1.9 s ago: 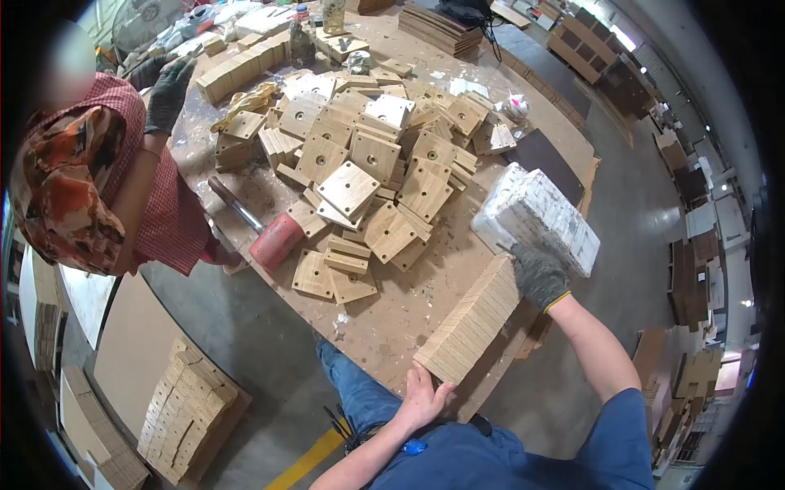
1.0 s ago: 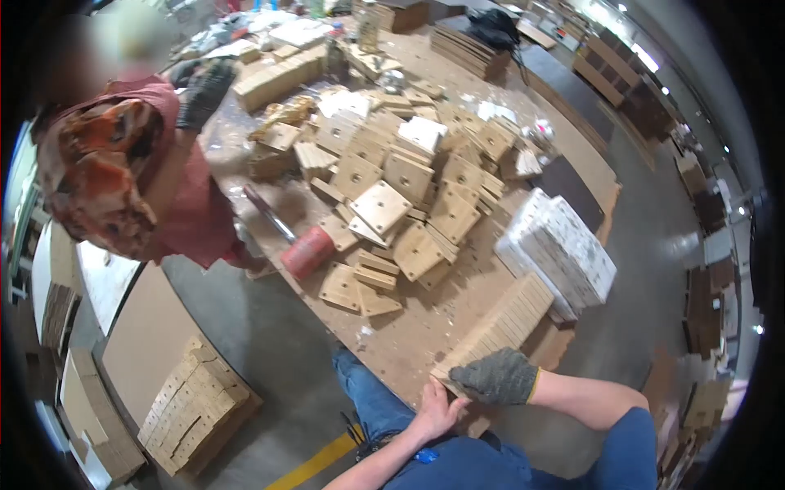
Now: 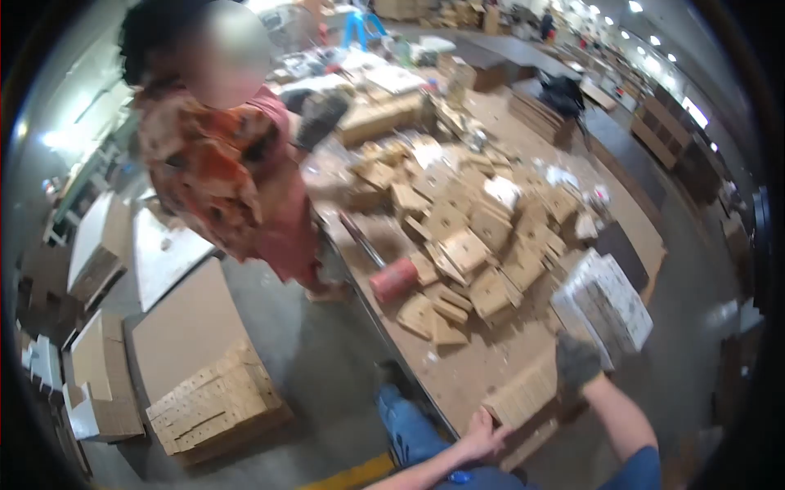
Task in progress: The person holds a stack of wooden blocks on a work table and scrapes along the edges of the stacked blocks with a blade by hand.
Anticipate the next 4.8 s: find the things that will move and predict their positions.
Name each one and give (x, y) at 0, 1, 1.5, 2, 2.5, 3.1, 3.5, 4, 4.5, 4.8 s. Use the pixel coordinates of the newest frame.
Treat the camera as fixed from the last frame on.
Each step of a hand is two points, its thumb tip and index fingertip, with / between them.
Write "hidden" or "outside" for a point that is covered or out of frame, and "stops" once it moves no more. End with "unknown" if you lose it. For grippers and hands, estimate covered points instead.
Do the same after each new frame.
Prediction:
dark flat metal blade: hidden hidden (532, 353) (537, 352) (570, 341) (570, 330) (571, 324) (572, 317) (567, 319) (564, 320)
left hand: (509, 427)/(480, 405) (507, 434)/(483, 407) (501, 428)/(478, 402) (501, 426)/(496, 402) (499, 419)/(492, 417) (498, 425)/(490, 415) stops
right hand: (557, 351)/(557, 341) (549, 375)/(547, 365) (540, 370)/(542, 361) (542, 368)/(543, 358) (576, 354)/(577, 345) (580, 351)/(578, 336) (552, 375)/(547, 355) (570, 352)/(569, 337) (565, 364)/(560, 349) (559, 376)/(557, 347)

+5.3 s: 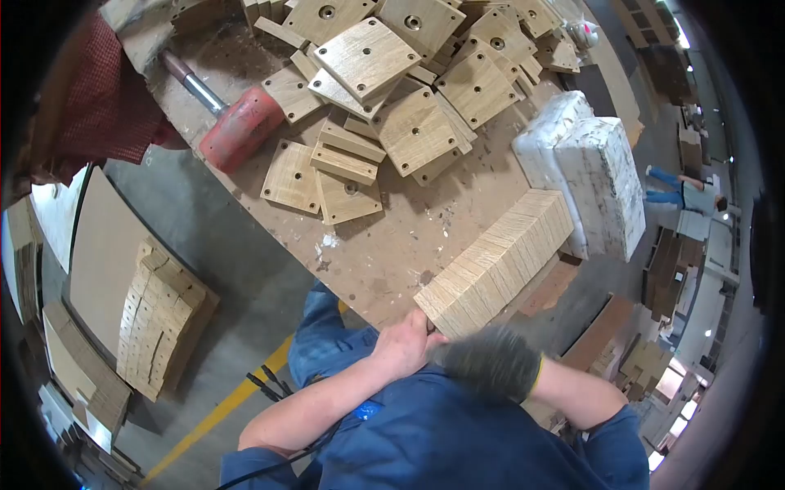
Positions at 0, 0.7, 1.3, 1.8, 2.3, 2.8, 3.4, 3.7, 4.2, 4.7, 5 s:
dark flat metal blade: hidden hidden hidden (556, 188) (533, 210) (445, 311) (544, 223) stops
left hand: (443, 336)/(422, 309) (445, 335)/(422, 313) (444, 336)/(421, 314) (441, 333)/(422, 308) (439, 332)/(426, 302) (439, 332)/(428, 302) (439, 334)/(433, 305) (436, 334)/(431, 311) (439, 334)/(433, 313) stops
right hand: (478, 331)/(458, 313) (493, 306)/(481, 277) (504, 286)/(502, 261) (554, 224)/(556, 203) (538, 248)/(532, 227) (497, 303)/(484, 281) (549, 244)/(559, 234) (551, 239)/(562, 233) (552, 236)/(559, 235) stops

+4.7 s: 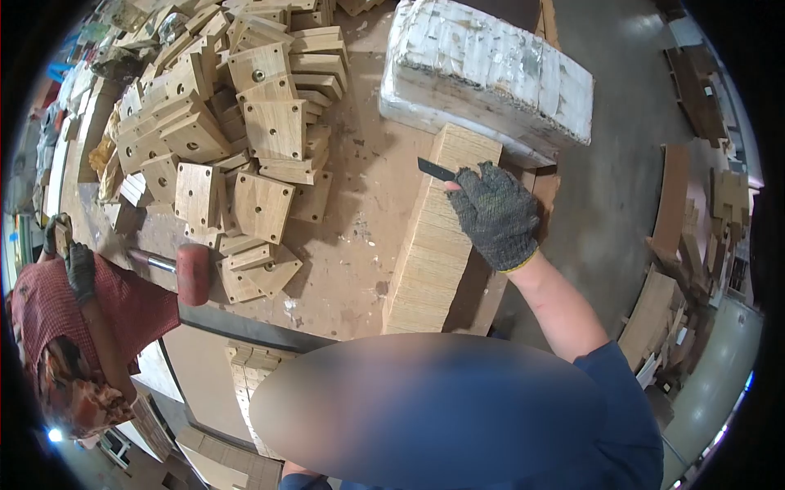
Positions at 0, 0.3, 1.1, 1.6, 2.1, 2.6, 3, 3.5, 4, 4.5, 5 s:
dark flat metal blade: (437, 170) (436, 170) (440, 175) (445, 149) (439, 146) (437, 144) (431, 156) (435, 144) stops
right hand: (454, 187)/(466, 179) (454, 185)/(464, 178) (461, 195)/(465, 180) (470, 168)/(467, 154) (464, 159)/(460, 146) (457, 166)/(459, 154) (455, 174)/(455, 160) (454, 167)/(458, 154) stops

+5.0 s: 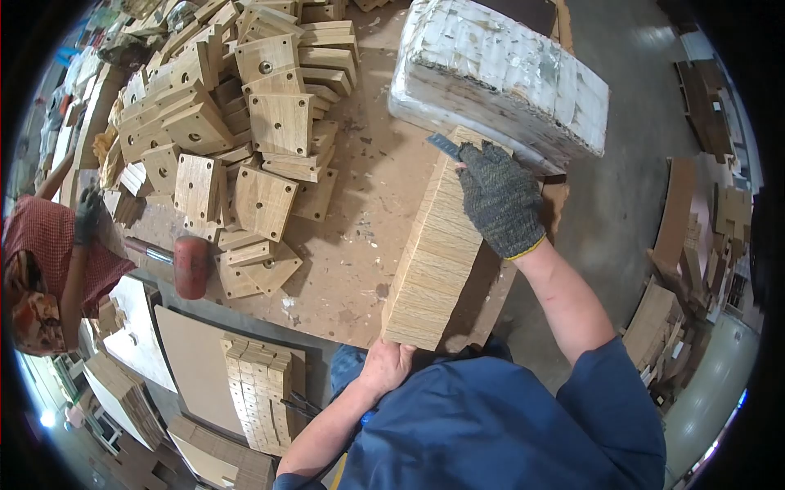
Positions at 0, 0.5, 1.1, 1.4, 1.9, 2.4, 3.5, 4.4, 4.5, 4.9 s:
dark flat metal blade: (445, 146) (446, 146) (435, 170) (451, 163) (419, 184) (394, 240) hidden (438, 130) (432, 143) (427, 189)
right hand: (464, 170)/(467, 156) (465, 169)/(467, 155) (461, 186)/(458, 171) (476, 179)/(471, 155) (443, 258)/(424, 233) (420, 287)/(411, 261) (426, 312)/(425, 291) (473, 160)/(462, 138) (468, 189)/(448, 163) (468, 213)/(438, 181)

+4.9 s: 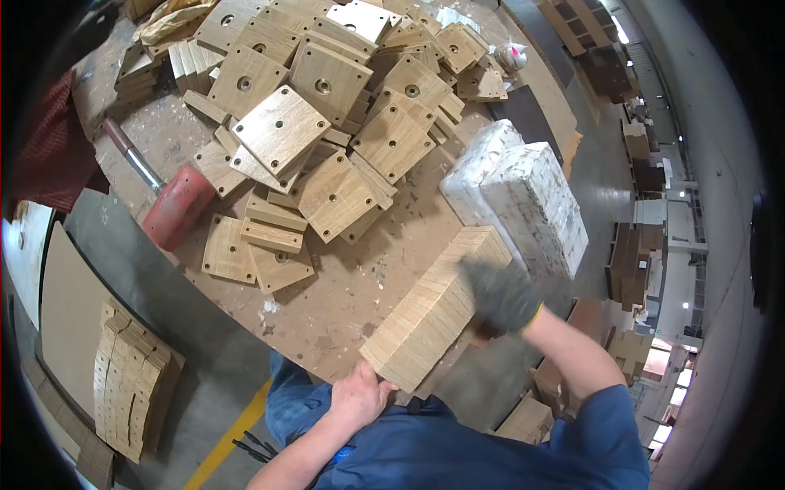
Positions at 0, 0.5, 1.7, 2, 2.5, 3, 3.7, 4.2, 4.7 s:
dark flat metal blade: (455, 260) (477, 226) hidden hidden hidden (422, 296) hidden hidden (477, 226)
right hand: (477, 288)/(469, 257) (484, 279)/(473, 255) (445, 347)/(433, 321) (442, 345)/(431, 321) (438, 349)/(429, 328) (423, 360)/(414, 332) (435, 350)/(427, 323) (476, 301)/(474, 261) (484, 266)/(477, 244)

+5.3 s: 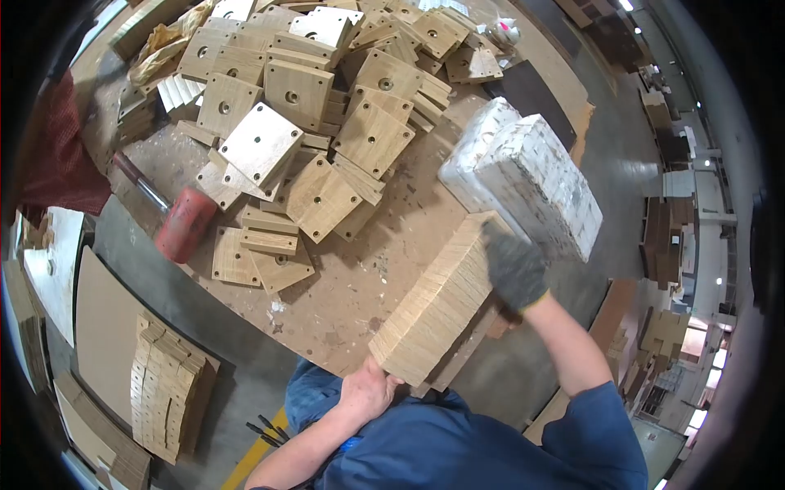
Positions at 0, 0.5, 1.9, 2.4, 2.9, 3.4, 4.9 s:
dark flat metal blade: (476, 222) (470, 223) hidden hidden (413, 230) (413, 230) (397, 225)
right hand: (482, 267)/(476, 243) (479, 267)/(465, 248) (442, 330)/(427, 308) (420, 363)/(418, 339) (430, 304)/(460, 266) (398, 368)/(387, 322) (419, 214)/(417, 207)

